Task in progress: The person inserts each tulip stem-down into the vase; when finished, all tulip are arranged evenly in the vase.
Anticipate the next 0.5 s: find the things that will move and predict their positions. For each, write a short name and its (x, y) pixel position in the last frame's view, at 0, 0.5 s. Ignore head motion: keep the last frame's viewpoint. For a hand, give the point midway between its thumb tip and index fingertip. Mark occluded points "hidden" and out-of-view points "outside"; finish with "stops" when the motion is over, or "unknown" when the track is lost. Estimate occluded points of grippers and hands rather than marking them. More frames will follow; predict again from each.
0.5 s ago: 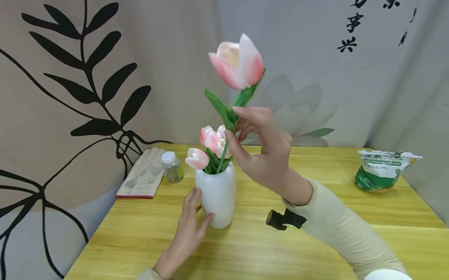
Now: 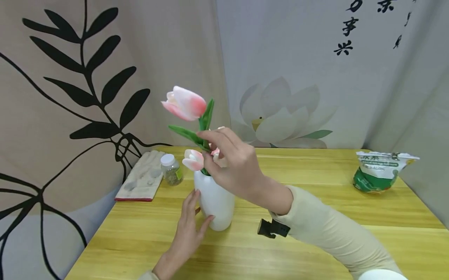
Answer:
pink tulip with green stem and leaves: (203, 122) (210, 155)
right hand: (199, 144) (208, 167)

